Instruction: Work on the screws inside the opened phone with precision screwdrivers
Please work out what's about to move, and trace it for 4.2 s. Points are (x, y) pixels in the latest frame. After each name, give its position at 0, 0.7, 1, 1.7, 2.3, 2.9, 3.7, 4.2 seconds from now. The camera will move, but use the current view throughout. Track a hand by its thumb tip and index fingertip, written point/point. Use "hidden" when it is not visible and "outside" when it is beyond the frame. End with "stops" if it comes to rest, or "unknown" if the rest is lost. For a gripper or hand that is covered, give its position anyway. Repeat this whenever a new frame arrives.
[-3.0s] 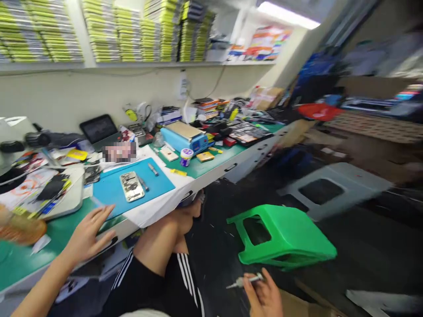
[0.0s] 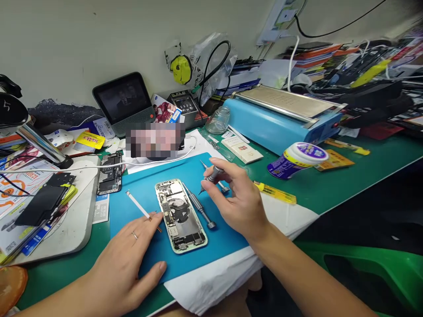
right hand: (204, 182)/(209, 159) (201, 184)/(199, 163) (199, 185)/(198, 162) (203, 183)/(208, 158) stops

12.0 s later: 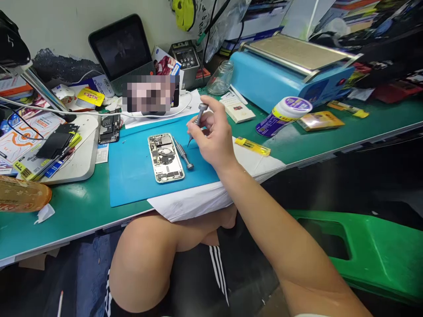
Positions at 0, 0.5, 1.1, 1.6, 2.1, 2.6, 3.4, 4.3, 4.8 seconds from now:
silver precision screwdriver: (197, 122) (189, 124) (190, 122) (193, 121) (182, 136) (181, 147) (177, 154) (168, 159) (169, 159)
slim white cigarette: hidden hidden (123, 137) (127, 142) (129, 143) (128, 140) (132, 140) stops
right hand: (190, 126)/(198, 99) (182, 131)/(184, 110) (183, 133)/(185, 117) (189, 128)/(199, 105) (185, 142)/(197, 119) (183, 157)/(192, 137) (181, 164)/(191, 142) (176, 172)/(182, 150) (178, 170)/(183, 149)

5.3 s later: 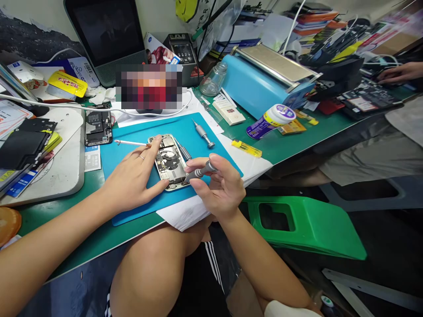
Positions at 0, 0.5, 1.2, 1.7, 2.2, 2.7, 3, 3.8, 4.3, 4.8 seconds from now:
silver precision screwdriver: (200, 172) (226, 146) (205, 126) (200, 135) (197, 131) (193, 126) stops
slim white cigarette: (133, 143) (131, 143) (129, 143) (129, 143) (130, 144) (134, 139) (139, 143) (142, 142) stops
left hand: (168, 179)/(161, 136) (167, 180)/(160, 136) (168, 179)/(156, 132) (168, 179)/(156, 132) (167, 180)/(159, 134) (166, 181)/(167, 131) (168, 186)/(170, 134) (178, 196)/(173, 133) (181, 202)/(175, 138) (180, 203)/(175, 137)
right hand: (192, 180)/(213, 158) (219, 151)/(245, 119) (196, 130)/(197, 110) (189, 138)/(183, 130) (180, 179)/(164, 157) (184, 177)/(170, 153) (183, 179)/(166, 152) (188, 181)/(175, 160) (192, 183)/(176, 164) (208, 172)/(182, 156)

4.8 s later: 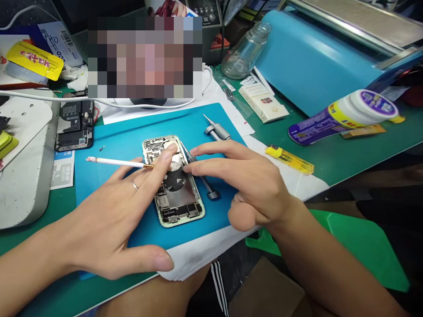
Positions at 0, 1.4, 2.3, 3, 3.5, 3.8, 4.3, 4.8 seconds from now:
slim white cigarette: (122, 163) (120, 164) (118, 163) (106, 153) stops
left hand: (177, 278)/(175, 152) (176, 289)/(180, 154) (181, 268)/(172, 148) (179, 240)/(160, 133) stops
right hand: (235, 233)/(186, 175) (202, 202)/(180, 164) (221, 197)/(181, 149) (191, 231)/(164, 175) (193, 228)/(163, 173) (195, 226)/(164, 169) (187, 227)/(162, 168) (189, 225)/(169, 171)

